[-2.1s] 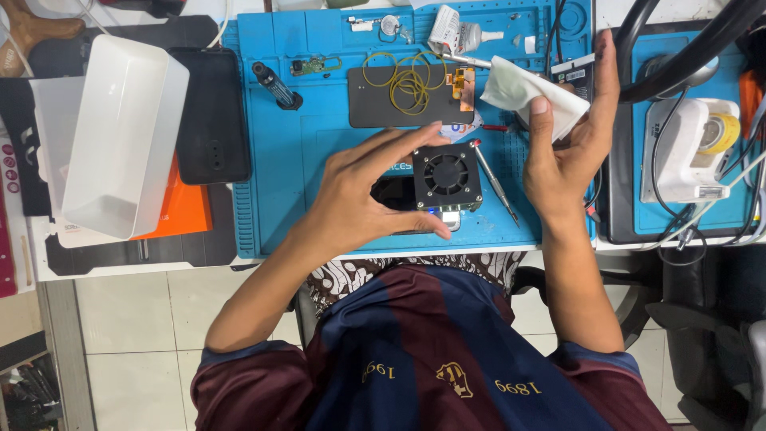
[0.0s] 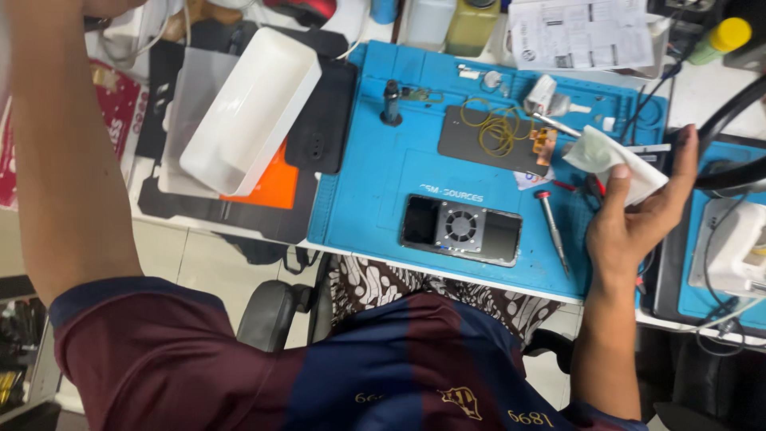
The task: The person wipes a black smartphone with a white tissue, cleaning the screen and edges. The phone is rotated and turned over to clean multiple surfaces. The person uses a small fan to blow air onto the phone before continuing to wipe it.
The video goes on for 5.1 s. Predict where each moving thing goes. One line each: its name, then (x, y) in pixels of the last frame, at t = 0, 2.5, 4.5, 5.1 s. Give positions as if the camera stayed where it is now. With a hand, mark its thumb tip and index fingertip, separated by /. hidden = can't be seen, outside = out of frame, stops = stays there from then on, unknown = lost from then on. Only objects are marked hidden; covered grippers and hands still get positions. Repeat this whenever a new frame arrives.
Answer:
white tissue: (614, 164) (611, 170) (606, 164) outside
right hand: (619, 166)/(686, 139) (619, 166)/(687, 135) (613, 166)/(661, 122) outside

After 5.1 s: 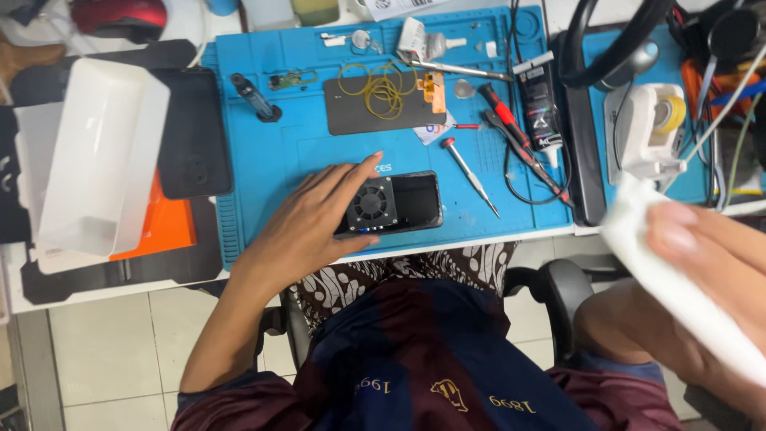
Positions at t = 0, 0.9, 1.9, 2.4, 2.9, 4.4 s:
small black square fan: (371, 204) (380, 205) (402, 202) (438, 187) (400, 214) (428, 172)
white tissue: (670, 275) (456, 175) (495, 171) stops
left hand: (376, 247)/(375, 150) (380, 243)/(372, 161) (403, 248)/(403, 148) (435, 232)/(435, 133) (399, 257)/(411, 161) (422, 213)/(427, 127)
right hand: (669, 202)/(673, 190) (454, 180)/(453, 158) (484, 165)/(488, 151) (485, 168)/(487, 151) stops

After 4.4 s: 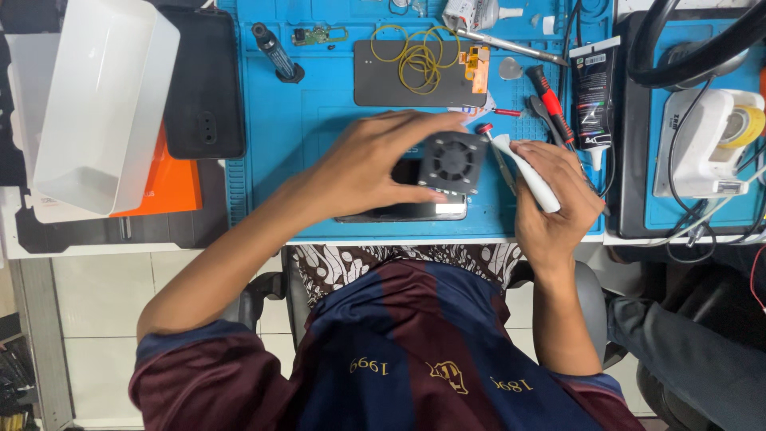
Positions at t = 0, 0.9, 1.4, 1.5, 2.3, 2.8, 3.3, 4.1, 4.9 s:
small black square fan: (452, 162) (420, 204) (415, 158) (383, 156) (462, 181) (318, 174) (306, 107) (350, 149) (323, 126)
white tissue: (528, 174) (526, 170) (528, 171) (528, 172) (526, 171) (524, 170) (527, 174) (528, 171) (480, 181)
left hand: (440, 207)/(461, 114) (417, 252)/(432, 165) (408, 212)/(413, 117) (382, 210)/(377, 115) (454, 223)/(471, 133) (339, 215)/(326, 126) (331, 140)/(307, 68) (364, 195)/(346, 100) (348, 170)/(321, 89)
right hand: (520, 166)/(521, 148) (520, 165)/(520, 147) (519, 166)/(520, 147) (519, 168)/(520, 148) (522, 168)/(521, 146) (518, 165)/(518, 148) (520, 166)/(519, 149) (520, 165)/(520, 148) (487, 187)/(475, 157)

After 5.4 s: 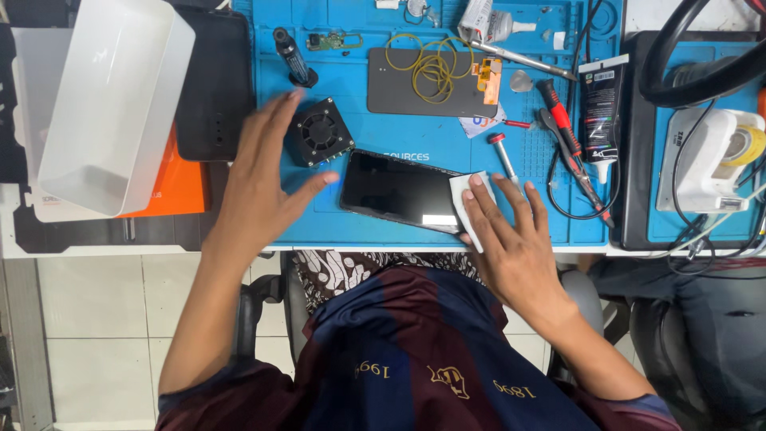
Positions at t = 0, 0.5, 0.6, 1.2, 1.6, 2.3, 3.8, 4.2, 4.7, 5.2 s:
black smartphone: (405, 192) (411, 198) (411, 198) (426, 183) (402, 136) (389, 132) (343, 153) (351, 156) (336, 161) (308, 168)
white tissue: (467, 206) (465, 203) (465, 203) (459, 224) (462, 227) (458, 220) (434, 227) (444, 202) (443, 205) (382, 258)
left hand: (340, 182)/(297, 96) (377, 236)/(386, 147) (380, 236)/(389, 143) (419, 223)/(406, 117) (321, 116)/(407, 72) (301, 146)/(367, 75) (265, 199)/(325, 96) (270, 196)/(335, 101) (266, 187)/(333, 108) (225, 184)/(278, 120)
right hand: (466, 237)/(467, 190) (452, 234)/(469, 190) (452, 234)/(468, 191) (440, 244)/(458, 200) (443, 234)/(458, 202) (455, 232)/(462, 194) (434, 240)/(444, 186) (444, 228)/(453, 175) (439, 227)/(446, 174) (394, 266)/(382, 227)

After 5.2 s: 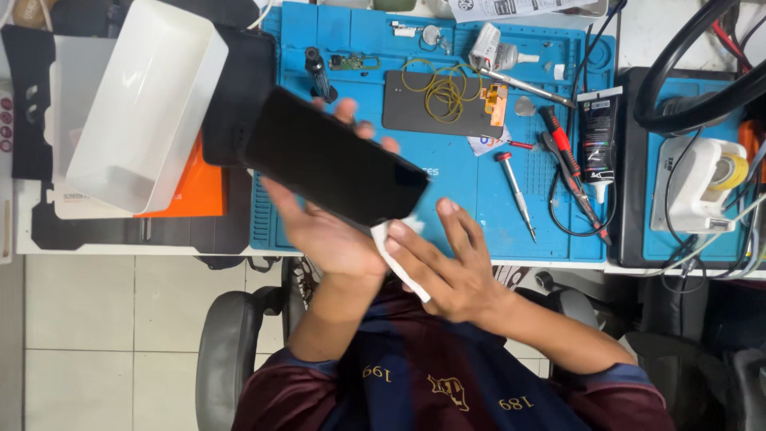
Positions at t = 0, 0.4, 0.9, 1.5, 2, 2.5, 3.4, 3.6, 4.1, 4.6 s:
black smartphone: (335, 162) (191, 218) (200, 221) (320, 172) (451, 124) (423, 119) (419, 126) (418, 124) (418, 128) (430, 132)
white tissue: (399, 254) (412, 108) (342, 116) (502, 104) (513, 195) (466, 220) (461, 224) (505, 186) (468, 219) (578, 164)
left hand: (254, 175)/(311, 115) (119, 251)/(164, 174) (122, 246)/(175, 173) (250, 162)/(323, 105) (396, 101)/(465, 54) (350, 115)/(431, 53) (343, 121)/(412, 64) (346, 123)/(409, 67) (341, 124)/(402, 64) (344, 123)/(413, 55)
right hand: (409, 263)/(400, 223) (428, 131)/(411, 79) (350, 182)/(326, 102) (493, 101)/(495, 65) (511, 212)/(528, 186) (472, 228)/(471, 215) (479, 228)/(475, 211) (482, 221)/(481, 208) (473, 224)/(469, 212) (583, 193)/(582, 146)

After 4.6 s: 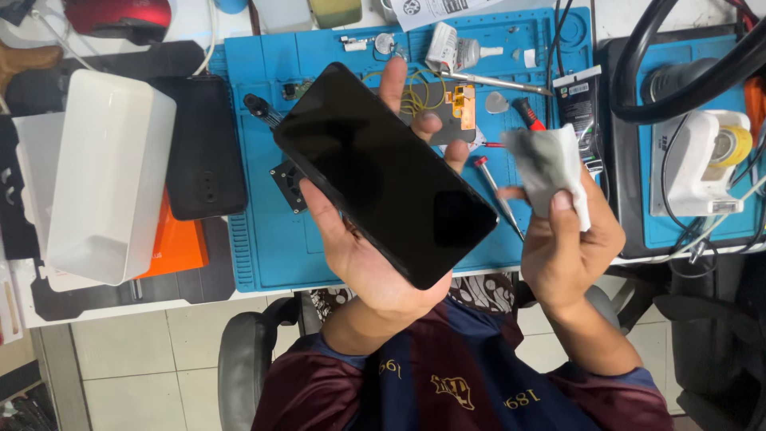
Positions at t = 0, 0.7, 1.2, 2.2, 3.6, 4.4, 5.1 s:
black smartphone: (384, 175) (369, 177) (376, 177) (409, 176) (415, 182) (330, 221) (322, 197)
white tissue: (551, 171) (429, 295) (479, 223) (522, 246) (468, 283) (454, 3) outside
left hand: (294, 183)/(351, 101) (282, 203)/(343, 102) (302, 184)/(365, 111) (320, 161)/(409, 123) (348, 158)/(444, 112) (274, 208)/(319, 150) (266, 190)/(311, 124)
right hand: (558, 203)/(554, 151) (441, 301)/(440, 273) (456, 259)/(462, 237) (511, 283)/(515, 221) (469, 307)/(454, 261) outside outside

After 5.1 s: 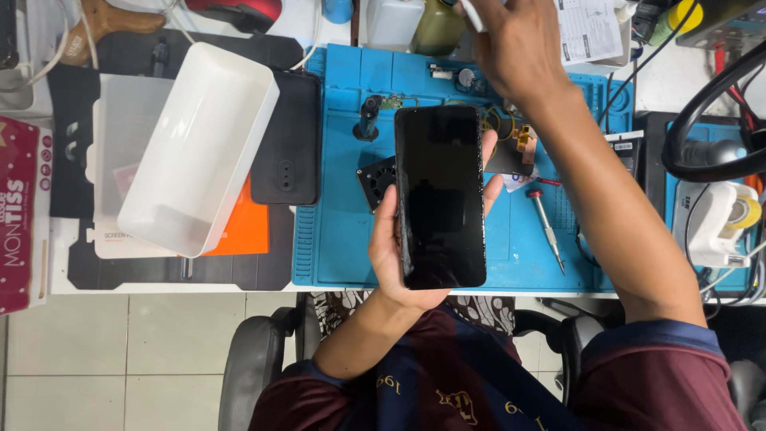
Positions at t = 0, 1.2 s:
black smartphone: (440, 196) (445, 161)
left hand: (390, 179)/(444, 126) (386, 158)/(442, 124)

